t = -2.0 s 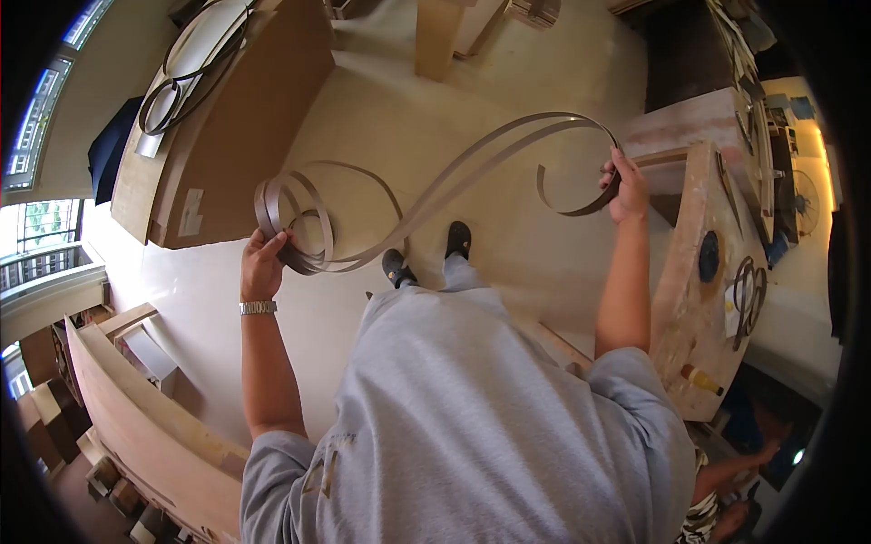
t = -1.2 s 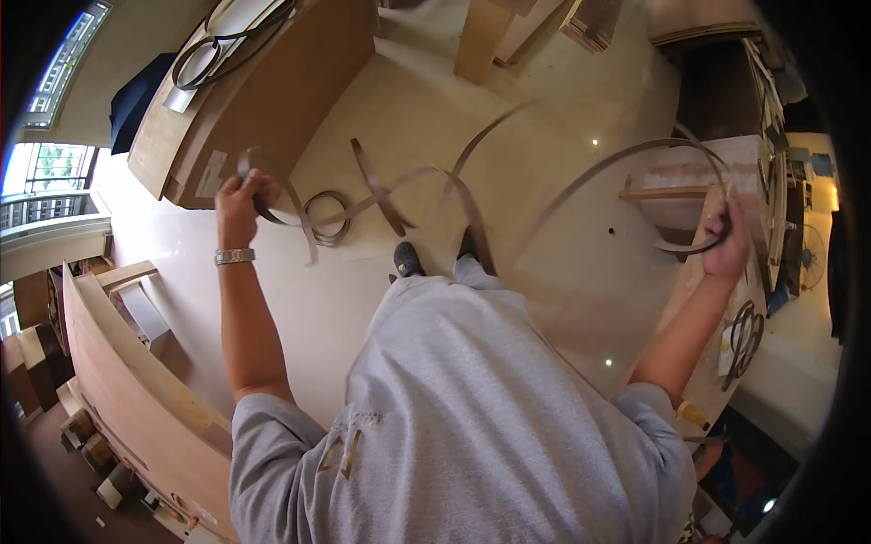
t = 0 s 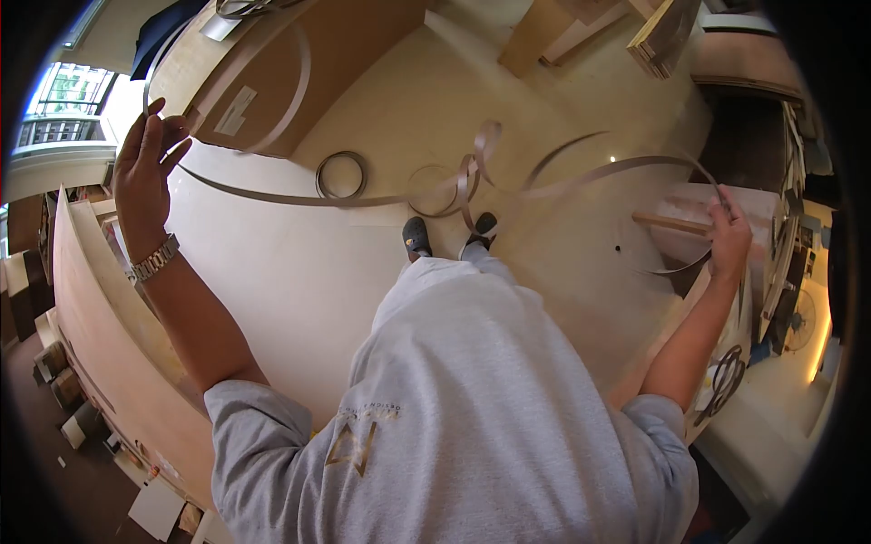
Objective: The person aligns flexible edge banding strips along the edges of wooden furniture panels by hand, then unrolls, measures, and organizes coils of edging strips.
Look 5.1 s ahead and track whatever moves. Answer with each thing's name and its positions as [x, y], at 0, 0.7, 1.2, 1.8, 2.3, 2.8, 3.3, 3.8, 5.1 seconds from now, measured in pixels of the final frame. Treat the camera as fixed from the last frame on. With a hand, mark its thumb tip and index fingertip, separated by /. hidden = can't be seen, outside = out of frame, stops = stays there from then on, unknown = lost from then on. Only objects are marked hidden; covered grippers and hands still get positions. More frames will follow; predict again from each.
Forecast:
brown edge banding strip: [612, 167] [560, 56] [523, 10] [460, 77] [402, 143] stops
brown edge banding strip: [313, 201] [297, 180] [316, 196] [361, 109] [419, 172] [419, 172] hidden hidden hidden
left hand: [153, 120]/[164, 105] [129, 139]/[136, 121] [182, 137]/[190, 123] [339, 121]/[331, 121] [343, 299]/[336, 297] [412, 180]/[406, 178] [467, 226]/[469, 217] [497, 218]/[494, 213] [613, 202]/[609, 201]
right hand: [714, 200]/[718, 188] [733, 60]/[735, 48] [647, 2]/outside [462, 41]/[480, 20] [546, 281]/[549, 276] [562, 335]/[558, 336] [612, 392]/[606, 390] [682, 403]/[681, 400] [709, 428]/[695, 441]

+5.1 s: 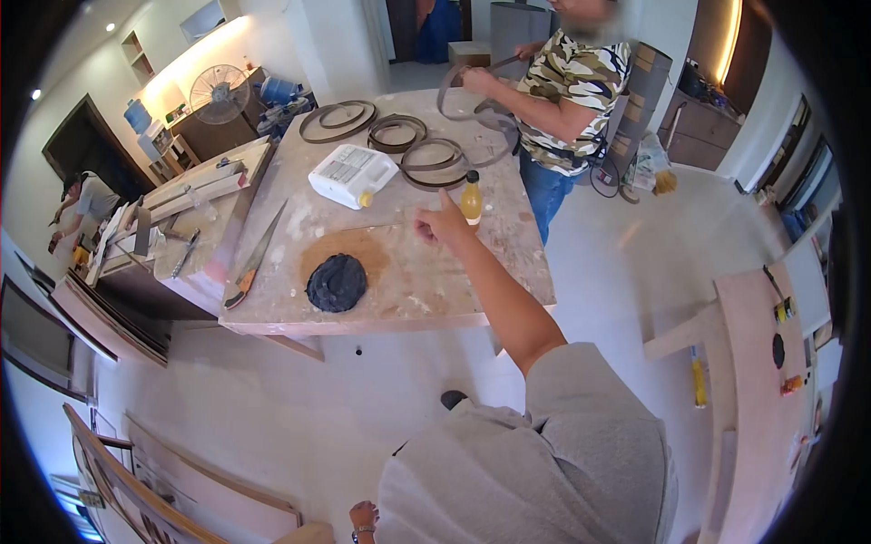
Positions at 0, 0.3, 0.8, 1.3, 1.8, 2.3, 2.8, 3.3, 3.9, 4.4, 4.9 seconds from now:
left hand: [369, 501]/[372, 502] [373, 500]/[378, 502] [376, 497]/[377, 499] [377, 499]/[378, 505] [373, 500]/[375, 506] [384, 506]/[382, 507] [387, 507]/[389, 511] [423, 531]/[425, 536] [406, 530]/[409, 530] [413, 529]/[416, 532] outside
right hand: [418, 212]/[444, 194] [422, 242]/[443, 219] [417, 251]/[435, 230] [415, 249]/[433, 232] [418, 252]/[434, 234] [409, 275]/[415, 265] [402, 393]/[412, 392] [381, 389]/[389, 390] [355, 352]/[360, 356] [347, 393]/[351, 395] [295, 483]/[300, 480]

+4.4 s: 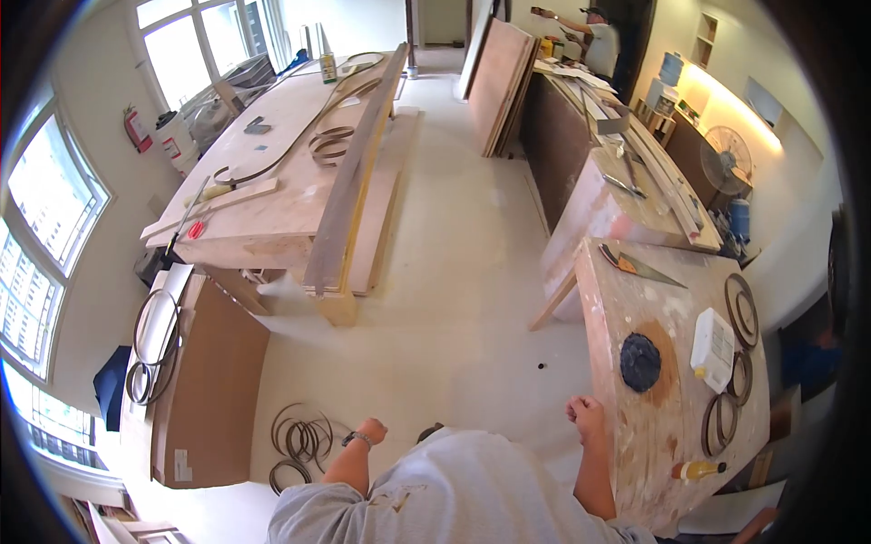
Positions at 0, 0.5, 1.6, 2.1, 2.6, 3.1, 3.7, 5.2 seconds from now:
left hand: [386, 432]/[378, 432] [354, 457]/[351, 458] [367, 484]/[361, 484] [368, 488]/[370, 492] [426, 481]/[430, 480] [441, 509]/[444, 506] [299, 458]/[306, 462] [243, 416]/[247, 415]
right hand: [574, 398]/[571, 401] [492, 352]/[491, 356] [334, 202]/[343, 176] [284, 205]/[280, 196] [213, 344]/[196, 325] [191, 355]/[190, 352] [162, 354]/[162, 350] [141, 323]/[141, 326]

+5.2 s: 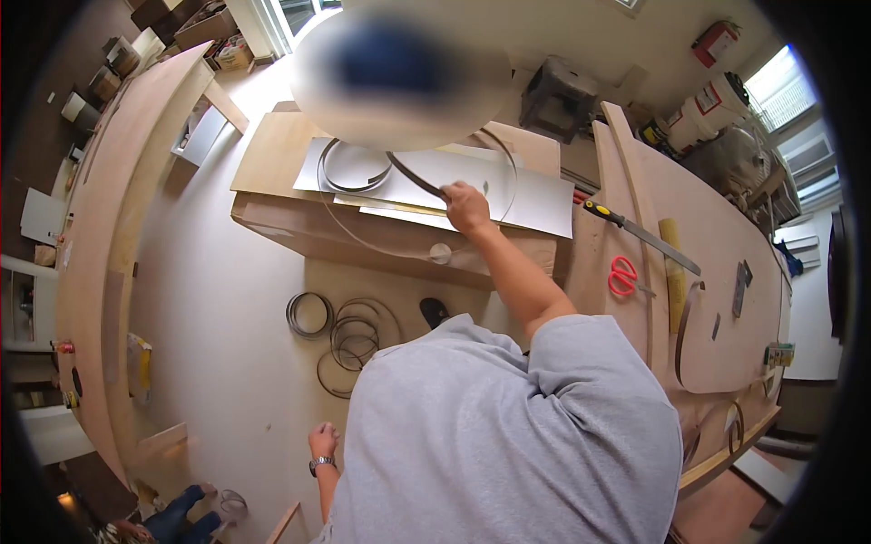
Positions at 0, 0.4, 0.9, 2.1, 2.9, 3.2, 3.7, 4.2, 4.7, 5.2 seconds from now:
brown edge banding strip: [357, 337] [357, 337] [357, 337] [357, 337] [357, 337] [357, 337] [357, 337] [357, 337] [357, 305] [390, 322]
loosely looped dark edge banding strip: [449, 184] [450, 177] [439, 178] [451, 163] stops
left hand: [330, 424]/[333, 426] [342, 436]/[345, 437] [324, 400]/[323, 398] [293, 417]/[292, 418] [301, 521]/[302, 522] [303, 529]/[305, 529] [302, 495]/[304, 495] [337, 406]/[339, 407] [342, 380]/[343, 382] [353, 359]/[351, 359]
right hand: [447, 193]/[444, 191] [464, 196]/[460, 195] [455, 217]/[454, 207] [631, 531]/[652, 528] [447, 432]/[459, 407] [333, 447]/[330, 424] [347, 415]/[353, 399] [345, 357]/[345, 334] [368, 343]/[372, 340] [391, 387]/[398, 383]

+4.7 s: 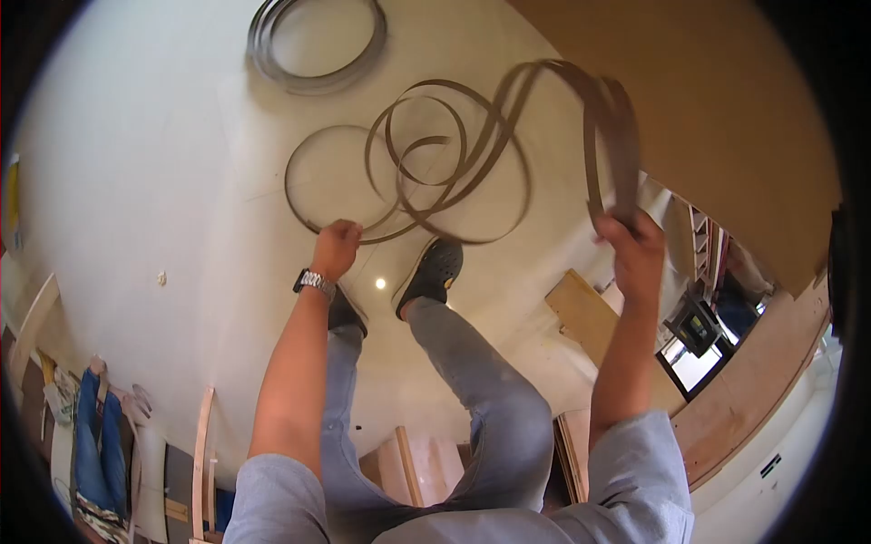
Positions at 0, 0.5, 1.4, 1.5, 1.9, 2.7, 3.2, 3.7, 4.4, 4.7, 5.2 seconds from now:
brown edge banding strip: [544, 68] [641, 185] [677, 468] [665, 471] [579, 512] [733, 442] outside hidden hidden hidden [299, 29]
brown edge banding strip: [367, 204] [387, 173] hidden hidden hidden hidden hidden hidden hidden hidden [261, 146]
left hand: [357, 227]/[355, 229] [397, 177]/[386, 172] unknown
right hand: [604, 223]/[604, 215] [710, 455]/[718, 444] unknown

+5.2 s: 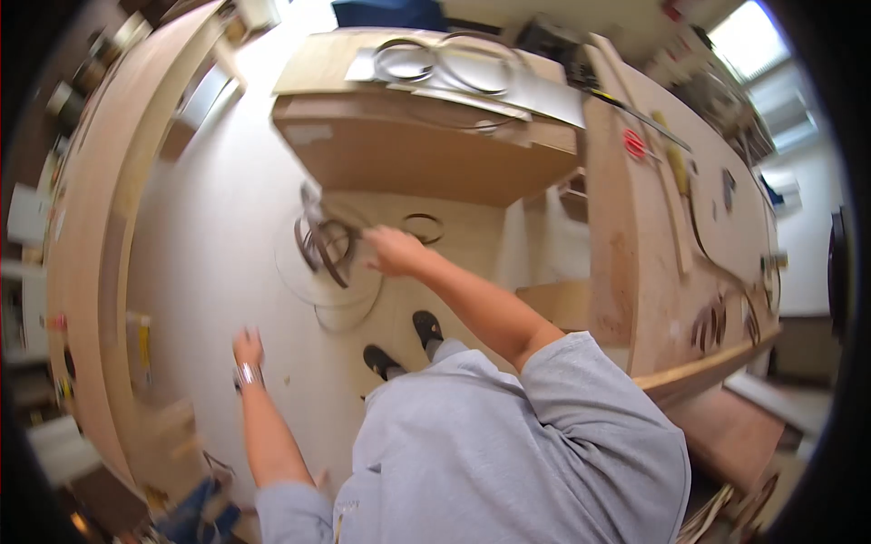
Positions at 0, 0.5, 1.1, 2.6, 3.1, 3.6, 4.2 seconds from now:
left hand: [258, 331]/[247, 331] [301, 401]/[296, 399] [309, 449]/[310, 450] [434, 534]/[437, 531] [415, 521]/[422, 517] outside outside
right hand: [372, 265]/[373, 237] [687, 267]/[708, 268] [357, 227]/[358, 207] [287, 335]/[289, 321] [242, 383]/[243, 371] [215, 427]/[202, 406] [294, 457]/[300, 443]

